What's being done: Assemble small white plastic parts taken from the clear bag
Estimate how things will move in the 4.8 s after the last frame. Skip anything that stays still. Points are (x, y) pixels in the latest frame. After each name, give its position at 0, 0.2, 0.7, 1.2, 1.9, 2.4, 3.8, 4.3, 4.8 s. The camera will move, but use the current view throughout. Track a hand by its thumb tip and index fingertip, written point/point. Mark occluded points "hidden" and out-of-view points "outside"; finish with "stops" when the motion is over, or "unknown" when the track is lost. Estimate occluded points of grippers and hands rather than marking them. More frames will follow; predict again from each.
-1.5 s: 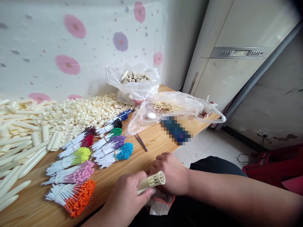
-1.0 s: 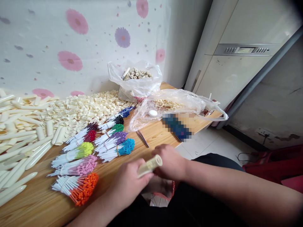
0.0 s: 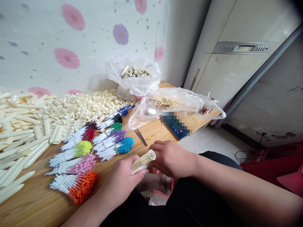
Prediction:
cream slotted pen barrel: (143, 161) (147, 169) (141, 162) (142, 157) (134, 153) (132, 154) (138, 147) (147, 156) (145, 156)
cream slotted pen barrel: (141, 168) (141, 169) (140, 170) (142, 166) (145, 161) (146, 163) (149, 157) (152, 177) (149, 178)
left hand: (144, 167)/(142, 170) (143, 172)/(142, 176) (145, 172)/(140, 173) (145, 169)/(144, 168) (147, 164)/(141, 169) (148, 164)/(143, 171) (152, 154)/(153, 164) (161, 163)/(157, 176) (158, 162)/(155, 175)
right hand: (149, 163)/(151, 163) (153, 170)/(154, 167) (148, 174)/(153, 170) (146, 169)/(151, 161) (151, 162)/(146, 152) (153, 169)/(154, 159) (165, 145)/(156, 142) (152, 157)/(160, 160) (150, 156)/(159, 160)

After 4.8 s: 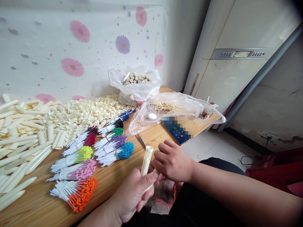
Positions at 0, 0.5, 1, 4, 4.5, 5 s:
cream slotted pen barrel: (146, 162) (147, 162) (150, 172) (124, 127) stops
cream slotted pen barrel: (150, 185) (152, 186) (154, 187) (127, 128) stops
right hand: (151, 162)/(159, 166) (153, 164)/(158, 164) (153, 165)/(159, 164) (152, 108)/(155, 108) unknown

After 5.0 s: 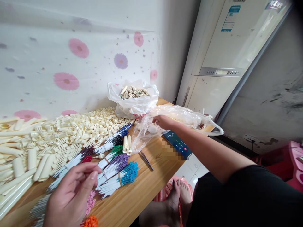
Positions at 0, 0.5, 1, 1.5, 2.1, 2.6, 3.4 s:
small white stem with cap: hidden hidden (157, 164) (150, 167) (146, 180) (149, 188) (149, 187)
left hand: (98, 173)/(95, 168) (158, 163)/(156, 155) (160, 169)/(156, 166) (147, 172)/(147, 171) (148, 182)/(145, 194) (150, 187)/(146, 199) (150, 187)/(148, 198)
right hand: (154, 123)/(153, 125) (150, 155)/(149, 158) (164, 144)/(164, 139) (158, 165)/(160, 163) (156, 183)/(155, 180) (157, 181)/(161, 185) (157, 182)/(160, 184)

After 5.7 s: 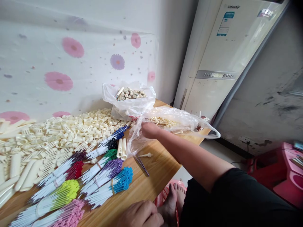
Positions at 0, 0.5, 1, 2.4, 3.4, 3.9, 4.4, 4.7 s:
small white stem with cap: hidden hidden hidden (138, 188) (138, 187) (140, 190) (149, 206) (149, 203)
right hand: (142, 131)/(142, 127) (156, 120)/(160, 126) (153, 151)/(153, 154) (144, 179)/(134, 179) (144, 184)/(133, 175) (144, 192)/(145, 191) (152, 216)/(156, 205) (153, 207)/(156, 201)

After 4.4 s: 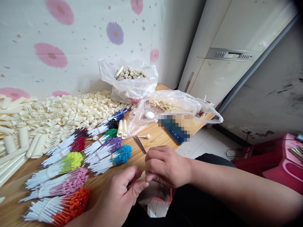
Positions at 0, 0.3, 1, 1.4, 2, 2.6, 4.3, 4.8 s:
small white stem with cap: (143, 175) (144, 174) (143, 173) (143, 173) (144, 175) (144, 176) (144, 141) (144, 141)
right hand: (145, 183)/(150, 175) (146, 176)/(151, 172) (146, 175)/(149, 174) (148, 179)/(148, 175) (149, 176)/(149, 176) (149, 177)/(150, 176) (157, 105)/(158, 103) (155, 109)/(155, 107)

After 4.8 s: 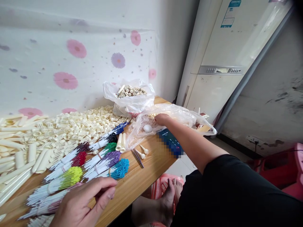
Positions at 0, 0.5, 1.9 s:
left hand: (116, 196)/(115, 188) (132, 206)/(131, 202) (149, 164)/(147, 178)
right hand: (154, 122)/(154, 119) (150, 122)/(151, 119) (147, 198)/(147, 185)

